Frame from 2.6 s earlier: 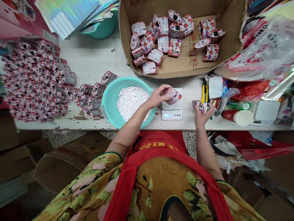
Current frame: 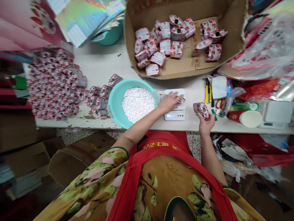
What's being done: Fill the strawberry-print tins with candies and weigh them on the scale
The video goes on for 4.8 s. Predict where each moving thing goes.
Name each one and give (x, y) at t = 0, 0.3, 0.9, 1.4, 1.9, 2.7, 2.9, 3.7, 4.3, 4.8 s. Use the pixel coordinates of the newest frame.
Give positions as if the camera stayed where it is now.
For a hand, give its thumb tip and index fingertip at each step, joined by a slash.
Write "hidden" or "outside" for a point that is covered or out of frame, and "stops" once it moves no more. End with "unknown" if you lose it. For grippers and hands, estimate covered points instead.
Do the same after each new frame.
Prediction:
strawberry-print tin: (202, 110) (182, 101) (176, 99) (176, 99) (176, 99) (176, 99) (176, 99) (176, 99) (176, 99) (172, 93)
strawberry-print tin: (179, 99) (125, 94) (97, 102) hidden hidden hidden hidden hidden hidden hidden
left hand: (179, 106)/(183, 98) (133, 98)/(127, 92) (109, 105)/(105, 102) (109, 100)/(105, 96) (147, 111)/(146, 111) (172, 100)/(174, 100) (173, 99)/(177, 99) (165, 89)/(164, 89) (172, 99)/(177, 99) (167, 96)/(167, 96)
right hand: (198, 114)/(206, 114) (181, 105)/(187, 101) (189, 103)/(193, 99) (196, 105)/(197, 104) (195, 105)/(197, 103) (198, 109)/(199, 107) (201, 110)/(202, 109) (199, 110)/(200, 109) (198, 111)/(199, 110) (207, 78)/(211, 72)

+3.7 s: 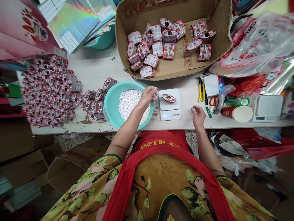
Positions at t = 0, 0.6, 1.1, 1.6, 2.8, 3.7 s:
strawberry-print tin: (169, 98) (169, 98) (166, 93) (98, 117) hidden hidden
strawberry-print tin: (193, 47) (193, 47) (193, 47) hidden (145, 105) (136, 107)
left hand: (158, 89)/(157, 90) (166, 98)/(170, 98) (161, 96)/(161, 96) (101, 117)/(101, 119) (125, 101)/(127, 103) (117, 92)/(124, 101)
right hand: (193, 108)/(194, 107) (192, 109)/(193, 108) (197, 77)/(200, 71) (186, 47)/(189, 55) (140, 110)/(142, 103) (134, 112)/(134, 107)

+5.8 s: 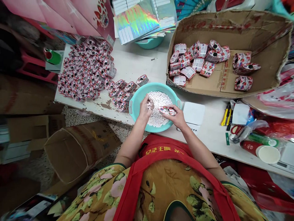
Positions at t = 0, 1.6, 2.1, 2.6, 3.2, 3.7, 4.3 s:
strawberry-print tin: (167, 111) (194, 111) stops
strawberry-print tin: (207, 69) (210, 70) (190, 109) (167, 111) (163, 108) (159, 111) (159, 111)
left hand: (151, 93)/(151, 100) (157, 107)/(156, 110) (155, 102)/(156, 106) (151, 100)/(153, 104) (146, 96)/(150, 102) (146, 95)/(150, 101) (153, 96)/(152, 100)
right hand: (163, 115)/(166, 108) (207, 74)/(213, 72) (185, 114)/(189, 104) (165, 116)/(169, 110) (161, 111)/(163, 105) (156, 115)/(155, 108) (156, 114)/(156, 109)

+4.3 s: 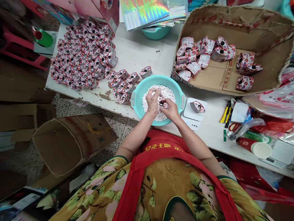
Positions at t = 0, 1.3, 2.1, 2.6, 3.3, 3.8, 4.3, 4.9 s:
strawberry-print tin: (198, 107) (198, 107) (198, 107) (198, 105) (162, 107) (172, 109) (212, 132) (218, 136)
strawberry-print tin: (164, 104) (166, 104) (174, 109) (211, 118) (201, 110) stops
left hand: (161, 87)/(158, 92) (164, 86)/(162, 92) (166, 84)/(167, 89) (196, 107)/(195, 108) (155, 94)/(159, 100) (166, 98)/(165, 96) (198, 110)/(199, 111) (202, 109)/(204, 109)
right hand: (160, 107)/(160, 102) (162, 106)/(162, 101) (171, 112)/(173, 106) (208, 117)/(212, 114) (160, 111)/(164, 105) (169, 115)/(173, 107) (207, 132)/(211, 129) (216, 137)/(219, 135)

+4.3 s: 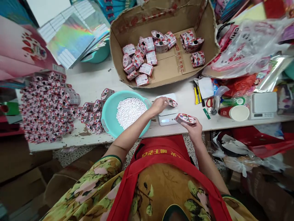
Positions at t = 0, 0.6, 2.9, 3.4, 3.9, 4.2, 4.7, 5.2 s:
strawberry-print tin: (186, 119) (196, 119) (165, 100) (82, 90) (91, 93) stops
strawberry-print tin: (146, 69) (146, 69) (167, 52) (176, 103) (163, 105) (159, 107) (148, 108) (146, 108)
left hand: (166, 105)/(168, 105) (170, 102)/(172, 101) (158, 104)/(160, 105) (85, 90)/(85, 93) (86, 95)/(88, 92) (85, 94)/(87, 93) (141, 117)/(134, 116) (141, 112)/(140, 112)
right hand: (180, 123)/(186, 117) (192, 122)/(197, 118) (168, 57)/(167, 58) (172, 108)/(175, 101) (160, 111)/(161, 108) (154, 113)/(156, 107) (146, 113)/(151, 107) (142, 113)/(148, 105)

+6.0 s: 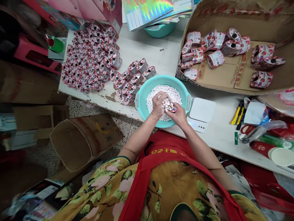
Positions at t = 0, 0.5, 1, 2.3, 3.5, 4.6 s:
strawberry-print tin: (169, 107) (171, 106) (173, 106) (206, 109) stops
strawberry-print tin: (191, 74) (191, 74) (191, 74) (191, 74) (182, 107) (167, 105)
left hand: (166, 91)/(164, 97) (169, 87)/(166, 96) (172, 86)/(169, 95) (178, 113)/(175, 110) (161, 98)/(161, 101) (163, 85)/(162, 94)
right hand: (166, 111)/(167, 105) (167, 111)/(168, 104) (168, 109)/(169, 103) (211, 95)/(218, 89) (186, 108)/(182, 101) (164, 108)/(164, 103)

